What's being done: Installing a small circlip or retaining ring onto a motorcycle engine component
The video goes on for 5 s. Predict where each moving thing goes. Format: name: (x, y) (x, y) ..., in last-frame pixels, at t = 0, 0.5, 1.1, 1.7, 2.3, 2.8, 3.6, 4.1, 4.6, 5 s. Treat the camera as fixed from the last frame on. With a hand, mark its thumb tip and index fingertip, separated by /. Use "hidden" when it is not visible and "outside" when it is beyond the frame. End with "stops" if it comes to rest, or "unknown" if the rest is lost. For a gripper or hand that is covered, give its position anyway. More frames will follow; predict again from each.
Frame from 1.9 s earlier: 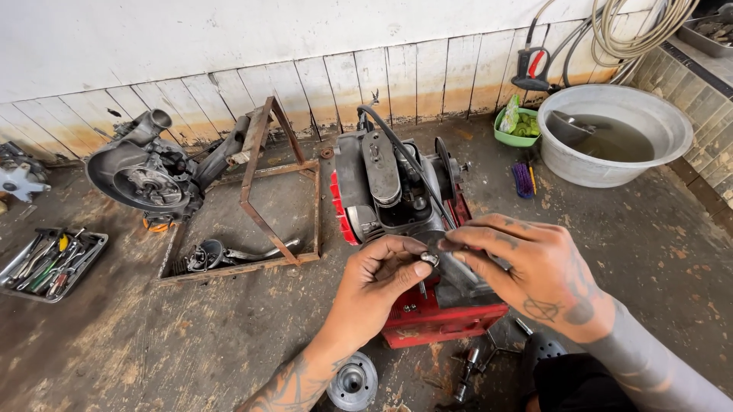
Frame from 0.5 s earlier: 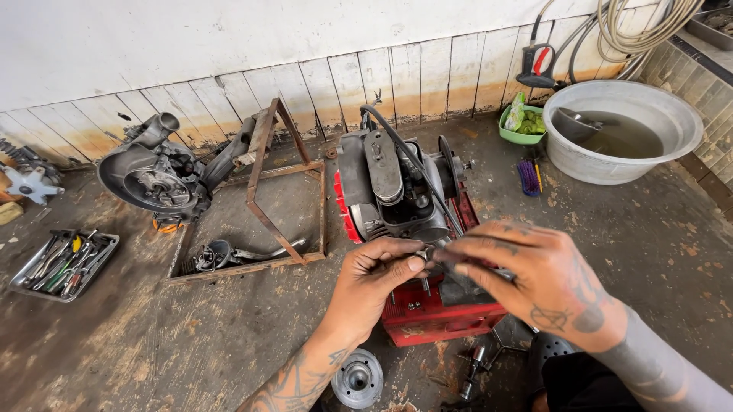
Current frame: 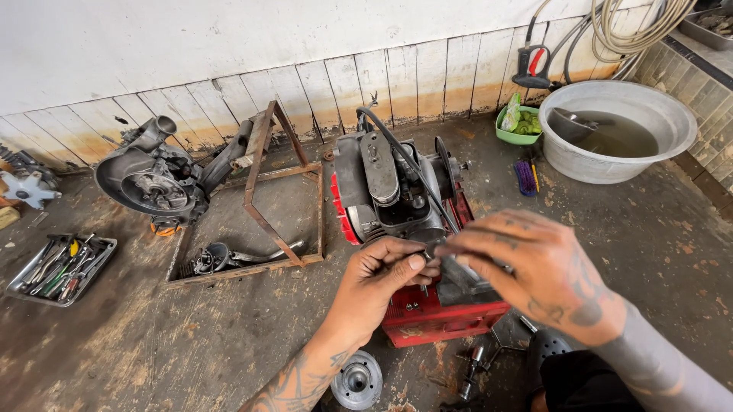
left hand: (418, 264)/(425, 254) (427, 276)/(429, 243) (427, 280)/(422, 257) (424, 270)/(423, 248) (426, 272)/(430, 246) (428, 276)/(429, 259) (428, 275)/(428, 259) (436, 278)/(435, 261) stops
right hand: (461, 262)/(449, 245) (456, 274)/(448, 254) (464, 263)/(452, 245) (465, 269)/(454, 243) (455, 269)/(448, 250) (460, 283)/(451, 261) (460, 276)/(453, 253) (465, 279)/(457, 257) (462, 272)/(456, 252) (466, 272)/(456, 247)

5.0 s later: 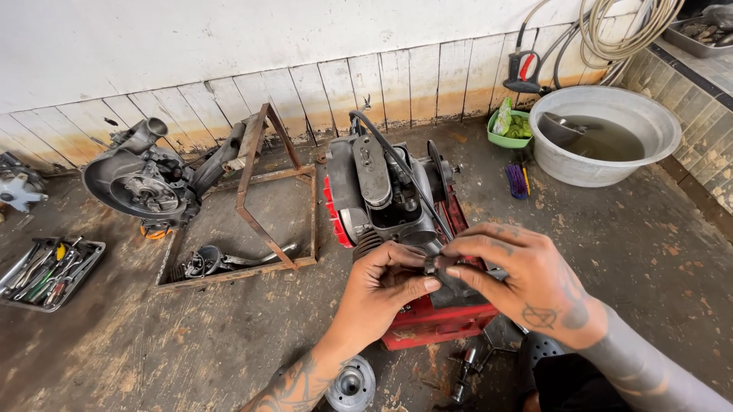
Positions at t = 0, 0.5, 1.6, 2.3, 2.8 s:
small silver nut: (429, 267) (429, 272) hidden (415, 372) (417, 313)
small red-handled wire brush: (472, 264) (475, 270) (487, 279) (676, 275) hidden
left hand: (432, 287)/(421, 270) (435, 291)/(428, 264) (440, 292)/(436, 269) (412, 387)/(423, 373) (418, 318)/(421, 308)
right hand: (460, 277)/(451, 252) (459, 277)/(448, 258) (463, 287)/(448, 270) (661, 301)/(655, 290) (540, 405)/(543, 398)

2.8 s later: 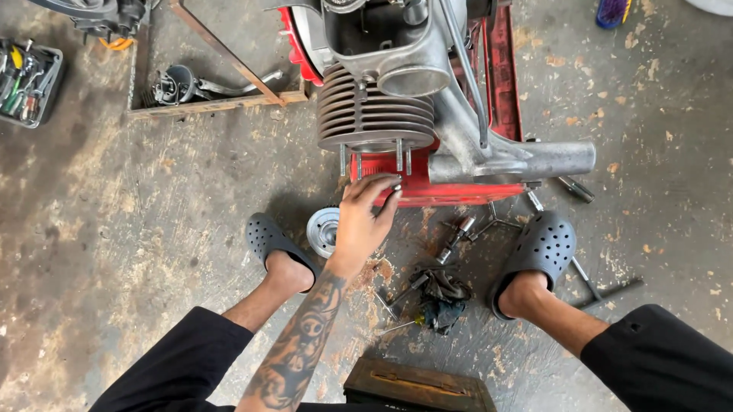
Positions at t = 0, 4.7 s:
small silver nut: (397, 187) (392, 161)
left hand: (398, 192)/(402, 181) (405, 279)/(401, 264)

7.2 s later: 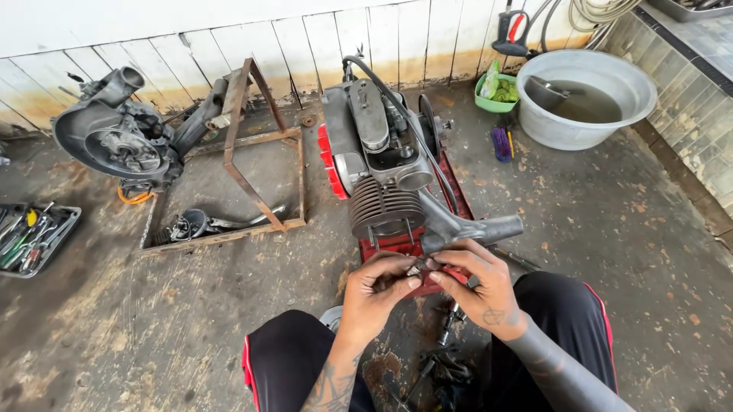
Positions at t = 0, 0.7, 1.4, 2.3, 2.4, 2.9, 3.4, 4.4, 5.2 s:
small silver nut: (413, 271) (413, 278) (401, 275) (399, 278) (401, 277) (398, 274) (397, 274) (395, 282) (402, 283)
small red-handled wire brush: (451, 272) (450, 281) (437, 274) (431, 281) (434, 276) (428, 273) (427, 268) (430, 283) (435, 283)
left hand: (416, 284)/(413, 264) (420, 293)/(411, 276) (412, 288)/(402, 270) (411, 290)/(403, 270) (411, 289)/(402, 269) (408, 283)/(400, 267) (404, 280)/(402, 266) (401, 287)/(399, 269) (407, 295)/(401, 281)
right hand: (433, 278)/(433, 258) (429, 283)/(423, 266) (421, 276)/(416, 265) (415, 284)/(409, 273) (420, 274)/(414, 264) (414, 272)/(408, 264) (415, 274)/(405, 268) (414, 290)/(405, 274) (420, 290)/(410, 274)

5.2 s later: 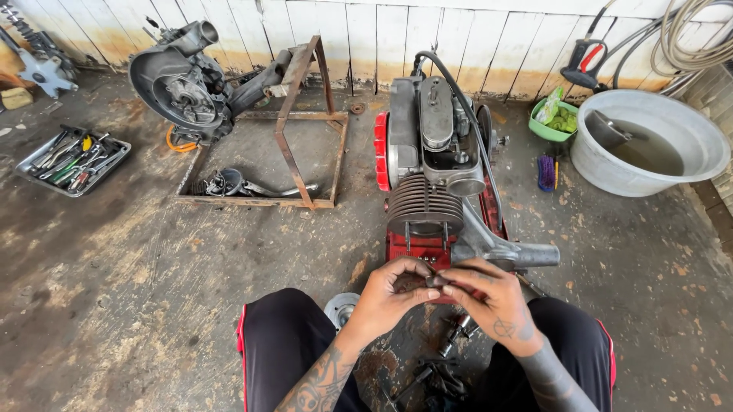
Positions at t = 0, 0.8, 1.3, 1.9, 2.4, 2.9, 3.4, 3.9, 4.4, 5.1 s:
left hand: (434, 295)/(430, 280) (434, 299)/(433, 267) (430, 292)/(430, 265) (436, 290)/(429, 265) (435, 288)/(430, 264) (434, 293)/(431, 263) (433, 293)/(429, 263) (431, 298)/(430, 266) stops

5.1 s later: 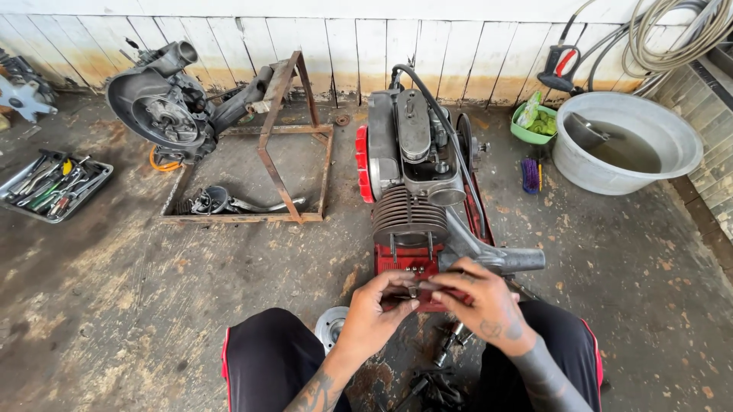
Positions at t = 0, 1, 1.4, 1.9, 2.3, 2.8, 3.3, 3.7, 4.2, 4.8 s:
small red-handled wire brush: (450, 292) (452, 298) (451, 292) (447, 303) (447, 288) (445, 292) (459, 275) (447, 291) (455, 295) (456, 309)
left hand: (416, 307)/(416, 278) (410, 297)/(414, 277) (412, 291)/(416, 297) (404, 288)/(408, 297) (401, 289)/(408, 283) (418, 305)/(421, 289) (418, 304)/(420, 290) (412, 299)/(413, 285) stops
right hand: (440, 298)/(432, 279) (437, 307)/(432, 285) (439, 297)/(437, 278) (427, 313)/(422, 295) (436, 292)/(433, 276) (433, 311)/(429, 293) (444, 293)/(440, 275) (436, 301)/(433, 284) (443, 303)/(443, 283) (437, 317)/(431, 296)

